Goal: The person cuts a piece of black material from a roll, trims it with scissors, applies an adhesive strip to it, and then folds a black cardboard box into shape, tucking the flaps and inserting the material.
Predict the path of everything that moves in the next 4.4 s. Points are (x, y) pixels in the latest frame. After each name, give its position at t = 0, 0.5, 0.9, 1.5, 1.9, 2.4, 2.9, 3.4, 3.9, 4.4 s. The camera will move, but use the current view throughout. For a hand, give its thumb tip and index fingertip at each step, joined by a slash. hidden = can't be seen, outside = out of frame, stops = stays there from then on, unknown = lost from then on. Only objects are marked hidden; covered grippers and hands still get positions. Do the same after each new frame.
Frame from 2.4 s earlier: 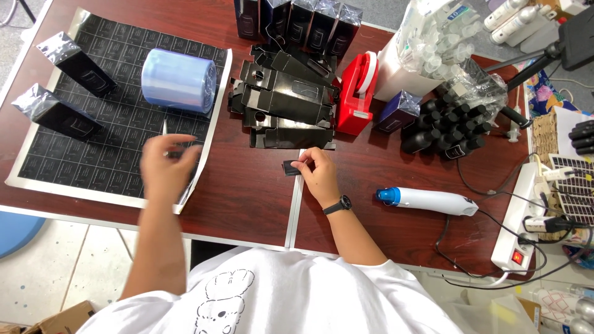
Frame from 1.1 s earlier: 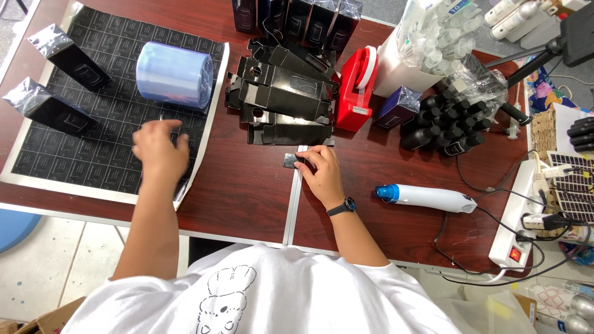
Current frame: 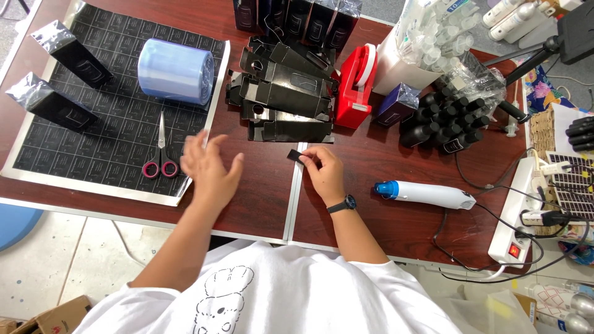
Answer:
small black label sticker: (295, 155) (305, 138) (315, 134) (321, 132) (325, 128) (320, 128) (310, 134) (308, 135) (310, 134) (312, 141)
left hand: (241, 158)/(225, 138) (297, 140)/(296, 137) (306, 127)/(306, 127) (315, 130)/(315, 119) (314, 135)/(312, 125) (316, 131)/(316, 128) (300, 130)/(300, 131) (319, 139)/(317, 133) (324, 143)/(320, 134) (324, 149)/(315, 143)
right hand: (300, 155)/(303, 153) (317, 142)/(319, 137) (323, 143)/(327, 136) (335, 127)/(337, 120) (342, 128)/(346, 126) (337, 133)/(339, 132) (325, 142)/(325, 141) (328, 147)/(325, 141) (325, 151)/(326, 144) (327, 154)/(334, 147)

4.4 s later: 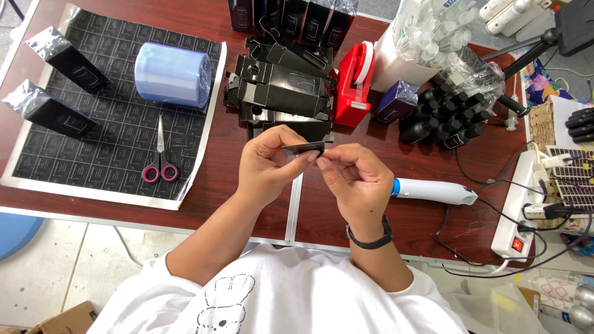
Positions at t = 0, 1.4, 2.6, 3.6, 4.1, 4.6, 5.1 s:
small black label sticker: (304, 148) (303, 148) (307, 163) (303, 158) (301, 149) (306, 134) (319, 140)
left hand: (317, 155)/(307, 150) (318, 157)/(310, 150) (316, 161)/(309, 160) (314, 160)/(306, 156) (317, 156)/(306, 155) (314, 142)/(286, 127) (312, 151)/(311, 141)
right hand: (320, 161)/(327, 154) (324, 156)/(321, 151) (322, 158)/(325, 154) (322, 158)/(326, 153) (322, 156)/(323, 152) (322, 149)/(320, 145) (316, 145)/(314, 143)

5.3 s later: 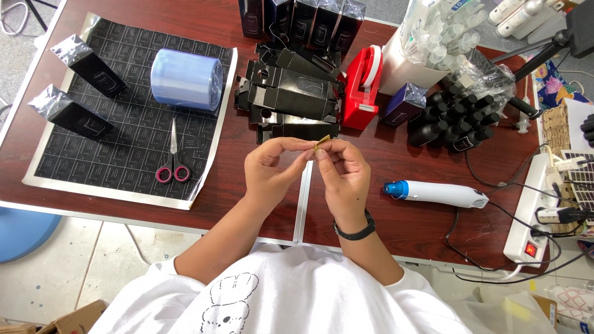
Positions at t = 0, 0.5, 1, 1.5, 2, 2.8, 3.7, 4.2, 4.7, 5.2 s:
small black label sticker: (321, 142) (305, 139) (289, 135) (287, 139) (287, 143) (288, 144) (304, 157) (310, 196) (309, 198) (308, 174)
yellow backing paper: hidden (320, 142) (333, 153) (334, 154) hidden hidden (474, 258) stops
left hand: (313, 154)/(312, 144) (293, 140)/(290, 136) (272, 128)/(268, 125) (272, 131)/(269, 130) (272, 134)/(270, 132) (275, 136)/(273, 133) (292, 147)/(292, 145) (311, 182)/(310, 188) (312, 186)/(309, 192) (310, 146)/(311, 150)
right hand: (317, 149)/(316, 148) (330, 146)/(335, 148) (330, 147)/(338, 153) (330, 148)/(332, 140) (353, 150)/(337, 149) (359, 167)/(350, 156) (385, 209)/(380, 191) (311, 190)/(307, 183) (315, 184)/(317, 182) (319, 160)/(319, 158)

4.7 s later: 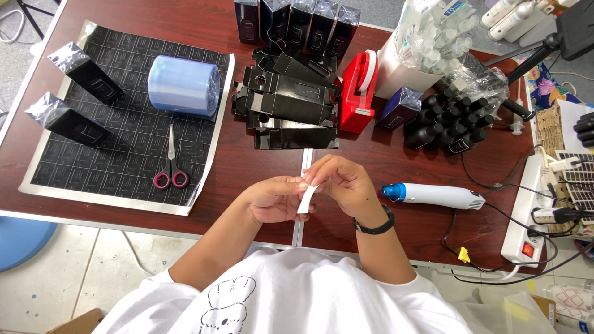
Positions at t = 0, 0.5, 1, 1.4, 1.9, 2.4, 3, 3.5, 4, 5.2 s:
small black label sticker: (306, 198) (305, 174) (288, 166) (280, 165) (279, 163) (274, 161) stops
left hand: (309, 186)/(307, 192) (307, 147)/(308, 151) (318, 142)/(314, 114) (320, 148)/(317, 115) (318, 151)/(316, 118) (313, 153)/(320, 122) (303, 143)/(307, 123) (306, 143)/(308, 126) (302, 138)/(305, 121) (299, 142)/(303, 125)
right hand: (312, 184)/(314, 182) (315, 160)/(316, 159) (292, 152)/(293, 141) (288, 151)/(293, 139) (286, 152)/(296, 146) (286, 159)/(301, 149) (268, 190)/(273, 149) (260, 205)/(261, 173) (263, 211)/(260, 182) (269, 206)/(267, 177)

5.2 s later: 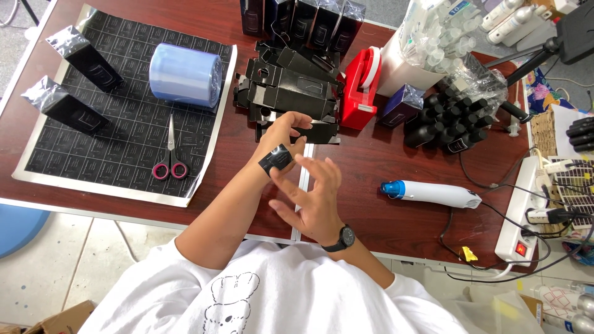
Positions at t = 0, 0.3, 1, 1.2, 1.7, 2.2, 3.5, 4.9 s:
small black label sticker: (276, 160) (277, 162) (296, 206) (297, 212) (295, 213) (291, 212) (284, 188) (278, 131)
flat black cardboard box: (291, 93) (291, 93) (291, 93) (291, 93) (291, 93) (291, 93) (307, 62) (336, 66)
left hand: (302, 140)/(307, 123) (305, 143)/(311, 126) (334, 192)/(336, 180) (330, 195)/(335, 186) (326, 196)/(333, 191) (327, 196)/(331, 192) (314, 151)/(311, 145) (315, 89)/(314, 87)
right hand: (271, 204)/(271, 175) (273, 207)/(276, 177) (464, 240)/(480, 232) (456, 244)/(461, 240) (481, 272)/(487, 273) (353, 198)/(364, 167) (323, 85)/(331, 76) (356, 98)/(354, 89)

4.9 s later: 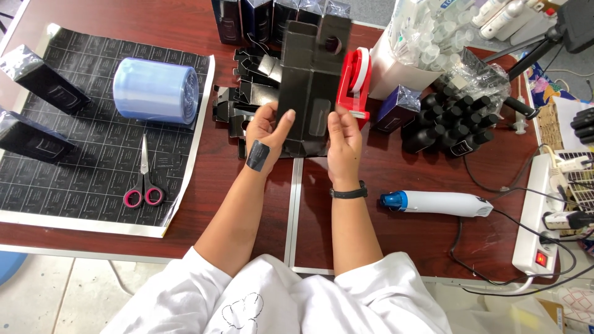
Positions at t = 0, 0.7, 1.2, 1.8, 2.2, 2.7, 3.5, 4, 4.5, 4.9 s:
small black label sticker: (258, 156) (256, 161) (259, 164) (266, 169) (270, 171) (251, 161) hidden hidden hidden hidden
flat black cardboard box: (311, 88) (296, 85) (302, 86) (319, 95) (328, 96) (287, 81) (259, 92) (256, 94) (269, 95) (272, 95)
left hand: (293, 111)/(292, 109) (283, 110)/(280, 116) (287, 115)/(282, 118) (301, 124)/(297, 124) (304, 126)/(302, 124) (273, 109)/(272, 114) (259, 119)/(299, 95) (255, 120)/(298, 97) (270, 122)/(306, 103) (271, 123)/(310, 106)
right hand: (336, 117)/(333, 107) (307, 123)/(322, 104) (314, 120)/(323, 106) (329, 116)/(331, 118) (334, 124)/(337, 127) (333, 122)/(337, 115) (308, 128)/(309, 120) (301, 139)/(299, 130) (302, 136)/(307, 136) (307, 137)/(310, 138)

